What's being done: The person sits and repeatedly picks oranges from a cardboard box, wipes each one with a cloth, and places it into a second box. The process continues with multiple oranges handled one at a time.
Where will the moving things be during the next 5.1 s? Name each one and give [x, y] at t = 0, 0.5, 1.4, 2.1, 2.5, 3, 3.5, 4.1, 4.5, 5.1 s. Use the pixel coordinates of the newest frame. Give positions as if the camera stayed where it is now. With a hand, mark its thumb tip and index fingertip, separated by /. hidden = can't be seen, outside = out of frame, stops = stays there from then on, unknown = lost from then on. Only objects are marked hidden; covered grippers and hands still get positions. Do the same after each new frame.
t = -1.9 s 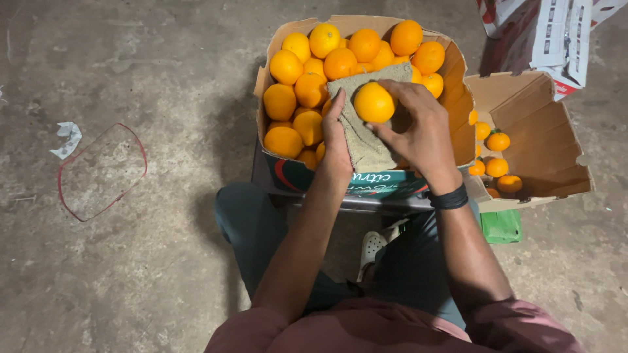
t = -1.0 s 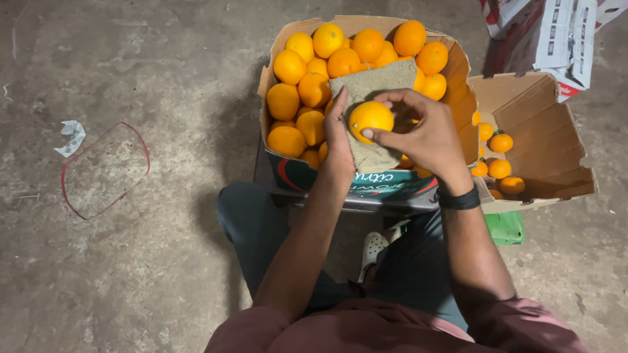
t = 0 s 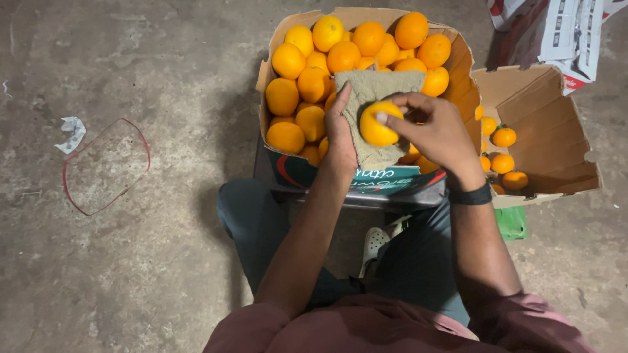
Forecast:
grey-green wiping cloth: [377, 96] [374, 129] [379, 91] [374, 136] [369, 123] [371, 131] [367, 127] [369, 125] [374, 93] [374, 131]
orange: [381, 124] [379, 96] [377, 118] [379, 110] [379, 93] [381, 109] [386, 110] [379, 92] [374, 118] [380, 104]
left hand: [345, 86]/[370, 74] [348, 83]/[369, 76] [350, 85]/[377, 85] [344, 85]/[367, 81] [340, 85]/[358, 77] [342, 82]/[366, 75] [342, 85]/[366, 78] [342, 82]/[370, 77] [340, 83]/[364, 78] [340, 85]/[366, 79]
right hand: [384, 119]/[389, 107] [376, 109]/[387, 75] [382, 122]/[387, 101] [374, 119]/[385, 92] [386, 93]/[395, 69] [398, 103]/[399, 79] [379, 125]/[389, 94] [372, 117]/[382, 74] [376, 127]/[370, 95] [380, 107]/[392, 87]

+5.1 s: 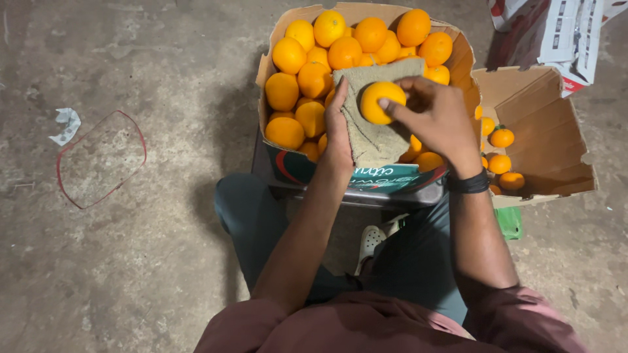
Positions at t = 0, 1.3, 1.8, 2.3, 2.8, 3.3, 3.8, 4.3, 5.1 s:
grey-green wiping cloth: [375, 129] [370, 126] [376, 93] [387, 106] [365, 85] [359, 86] [374, 98] [373, 127] [376, 124]
orange: [383, 102] [382, 98] [386, 114] [512, 74] [478, 65] [448, 57] [422, 50] [380, 98] [384, 93]
left hand: [342, 82]/[368, 77] [348, 80]/[372, 75] [349, 83]/[376, 79] [349, 79]/[378, 75] [326, 78]/[350, 64] [332, 80]/[351, 68] [339, 80]/[368, 76] [346, 83]/[374, 79] [347, 86]/[377, 81]
right hand: [382, 104]/[395, 85] [376, 120]/[388, 72] [384, 136]/[390, 93] [485, 102]/[533, 65] [445, 90]/[445, 67] [428, 74]/[427, 45] [418, 76]/[428, 30] [385, 128]/[395, 82] [402, 108]/[411, 75]

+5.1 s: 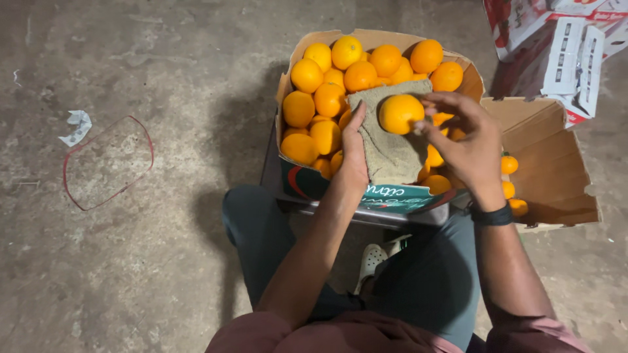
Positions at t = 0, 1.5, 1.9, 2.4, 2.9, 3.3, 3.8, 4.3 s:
grey-green wiping cloth: [389, 142] [395, 112] [384, 139] [393, 111] [384, 143] [394, 107] [385, 145] [383, 142]
orange: [401, 114] [390, 142] [400, 106] [395, 142] [404, 121] [396, 132] [401, 116] [405, 120]
right hand: [419, 129]/[429, 99] [411, 136]/[405, 122] [392, 133]/[407, 90] [404, 149]/[404, 119] [396, 140]/[406, 100] [408, 131]/[414, 106] [395, 131]/[407, 98] [395, 140]/[407, 100]

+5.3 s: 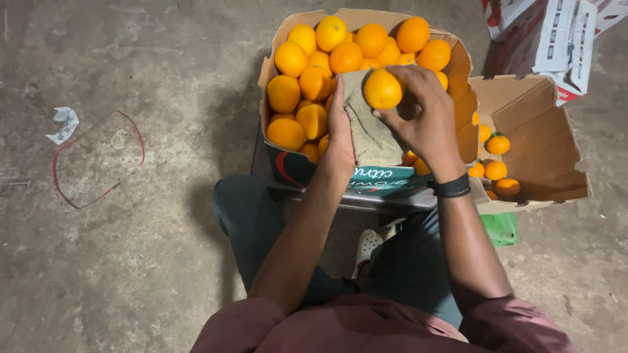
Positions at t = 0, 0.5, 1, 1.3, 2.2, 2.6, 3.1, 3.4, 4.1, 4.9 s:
grey-green wiping cloth: [371, 124] [372, 127] [377, 90] [374, 126] [372, 127] [376, 133] [377, 97] [375, 121] stops
orange: [383, 89] [381, 96] [379, 114] [389, 90] [392, 98] [386, 105] [380, 123] [393, 93] [388, 91] [394, 102]
right hand: [375, 112]/[392, 68] [387, 90]/[394, 72] [376, 110]/[386, 93] [377, 114]/[399, 67] [381, 118]/[393, 74] [390, 108]/[394, 79] [373, 135]/[387, 96] [395, 96]/[407, 74] [401, 90]/[406, 70] [389, 111]/[396, 78]

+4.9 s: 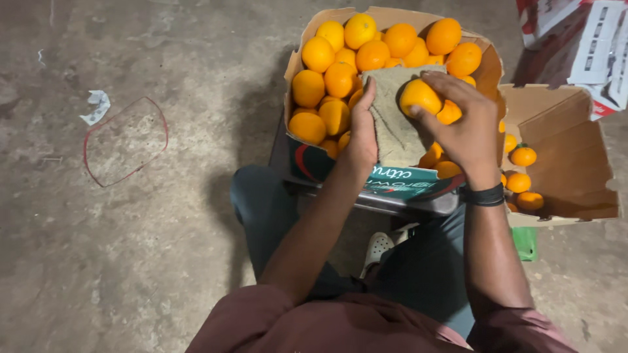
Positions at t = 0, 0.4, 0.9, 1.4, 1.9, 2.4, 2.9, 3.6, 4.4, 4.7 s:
grey-green wiping cloth: [394, 122] [393, 137] [396, 132] [394, 130] [394, 123] [397, 132] [398, 133] [396, 124] [398, 123] [400, 135]
orange: [420, 99] [404, 109] [410, 103] [409, 97] [415, 90] [406, 101] [408, 109] [410, 93] [410, 87] [410, 108]
right hand: [414, 108]/[425, 75] [410, 109]/[419, 85] [402, 121]/[411, 81] [405, 118]/[418, 78] [412, 102]/[427, 69] [405, 125]/[421, 82] [406, 131]/[416, 77] [402, 118]/[415, 73] [411, 117]/[409, 75] [412, 118]/[419, 84]

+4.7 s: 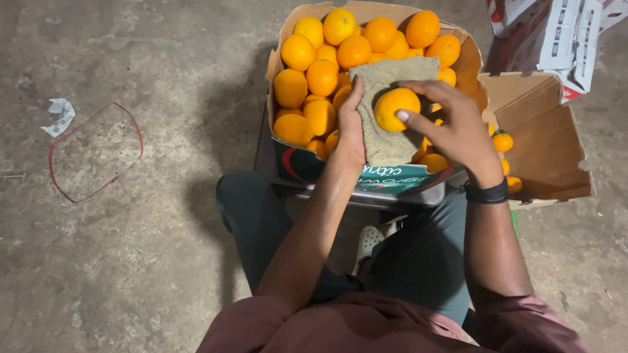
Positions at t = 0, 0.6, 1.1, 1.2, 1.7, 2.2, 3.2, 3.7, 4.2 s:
grey-green wiping cloth: [388, 135] [386, 129] [387, 118] [384, 122] [389, 120] [381, 122] [374, 90] stops
orange: [397, 109] [388, 99] [408, 86] [403, 96] [409, 92] [403, 105] [500, 180] stops
left hand: [358, 78]/[388, 78] [358, 79]/[389, 79] [364, 79]/[395, 77] [363, 78]/[395, 76] [364, 80]/[397, 79] [362, 79]/[390, 76] [321, 84]/[356, 64] [324, 81]/[360, 67] [327, 79]/[360, 66]
right hand: [400, 119]/[405, 85] [396, 129]/[400, 85] [403, 118]/[402, 77] [398, 122]/[407, 78] [402, 121]/[407, 84] [393, 133]/[402, 90] [549, 155]/[546, 150] [407, 147]/[400, 118] [416, 140]/[418, 102]

